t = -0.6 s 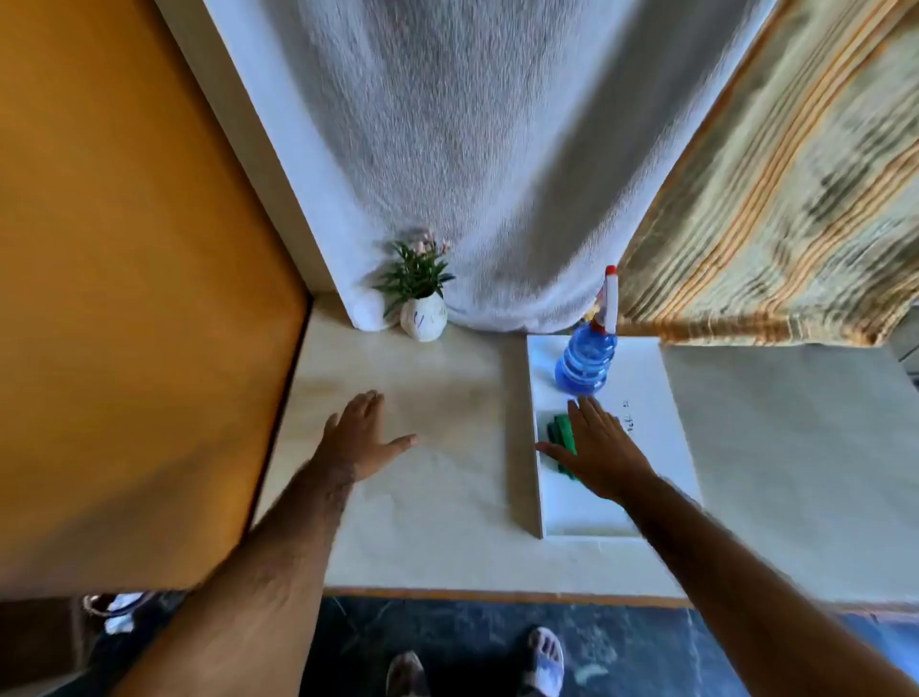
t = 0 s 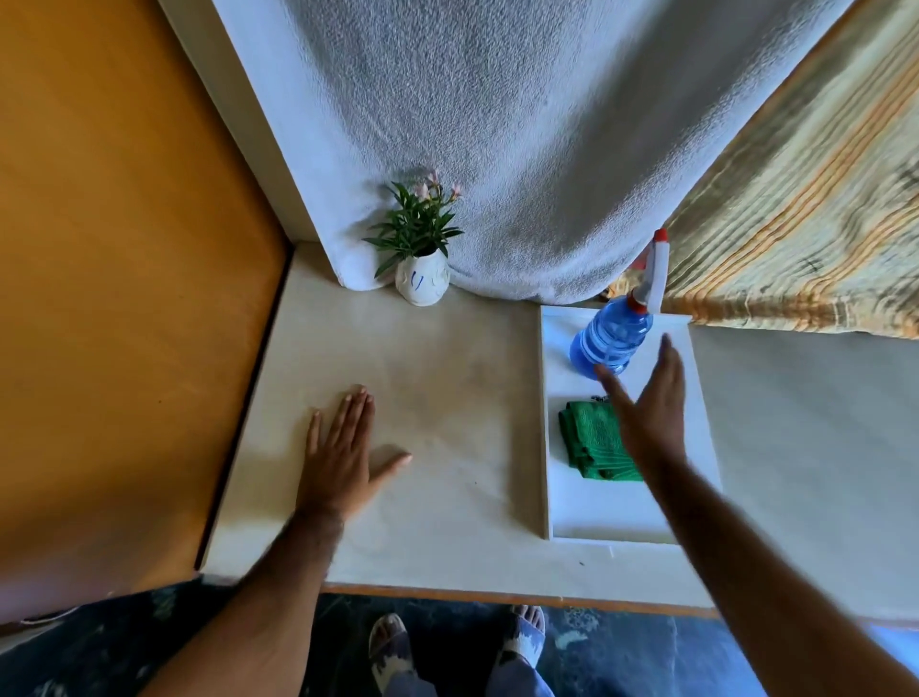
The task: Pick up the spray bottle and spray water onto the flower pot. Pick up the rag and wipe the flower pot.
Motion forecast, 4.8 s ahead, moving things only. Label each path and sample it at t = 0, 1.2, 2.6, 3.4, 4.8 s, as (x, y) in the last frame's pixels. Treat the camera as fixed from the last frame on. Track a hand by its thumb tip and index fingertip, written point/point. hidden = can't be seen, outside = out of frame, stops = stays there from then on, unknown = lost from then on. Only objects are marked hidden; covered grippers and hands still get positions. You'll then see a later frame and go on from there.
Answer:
blue spray bottle: (617, 329) (458, 396) (559, 317) (611, 323) (617, 324)
folded green rag: (600, 440) (600, 440) (600, 440) (600, 440) (407, 292)
right hand: (600, 368)/(664, 344) (422, 341)/(428, 337) (560, 267)/(564, 263) (600, 274)/(618, 273) (425, 306)/(404, 292)

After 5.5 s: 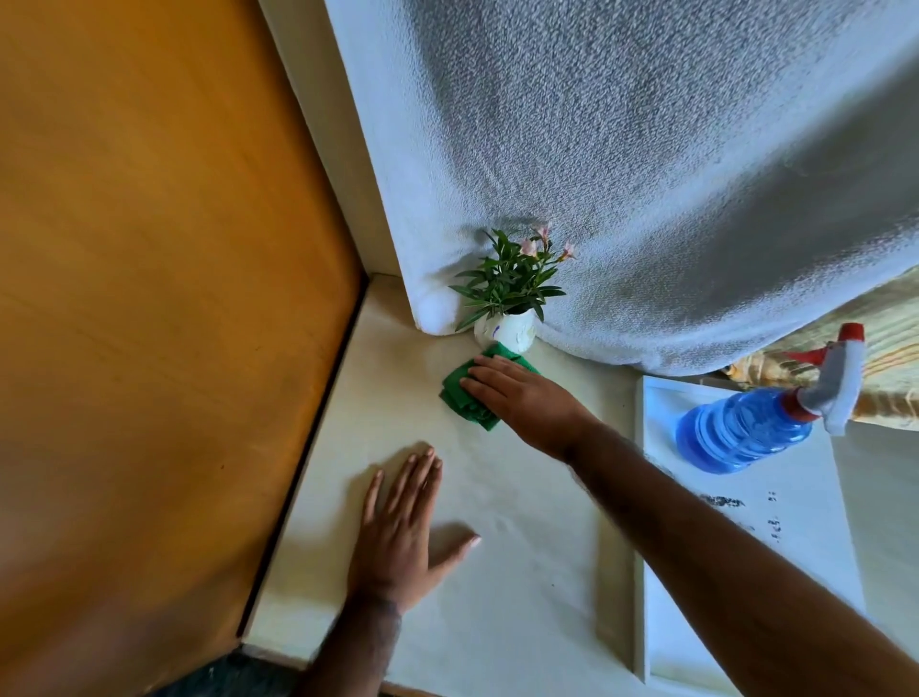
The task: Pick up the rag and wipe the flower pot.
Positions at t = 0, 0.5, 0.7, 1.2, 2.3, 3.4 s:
folded green rag: (485, 385) (487, 376) (485, 384) (495, 379) (499, 377) (731, 571)
right hand: (498, 393)/(473, 377) (499, 387)/(474, 375) (499, 390)/(471, 379) (509, 388)/(483, 374) (525, 388)/(487, 375) (763, 635)/(733, 557)

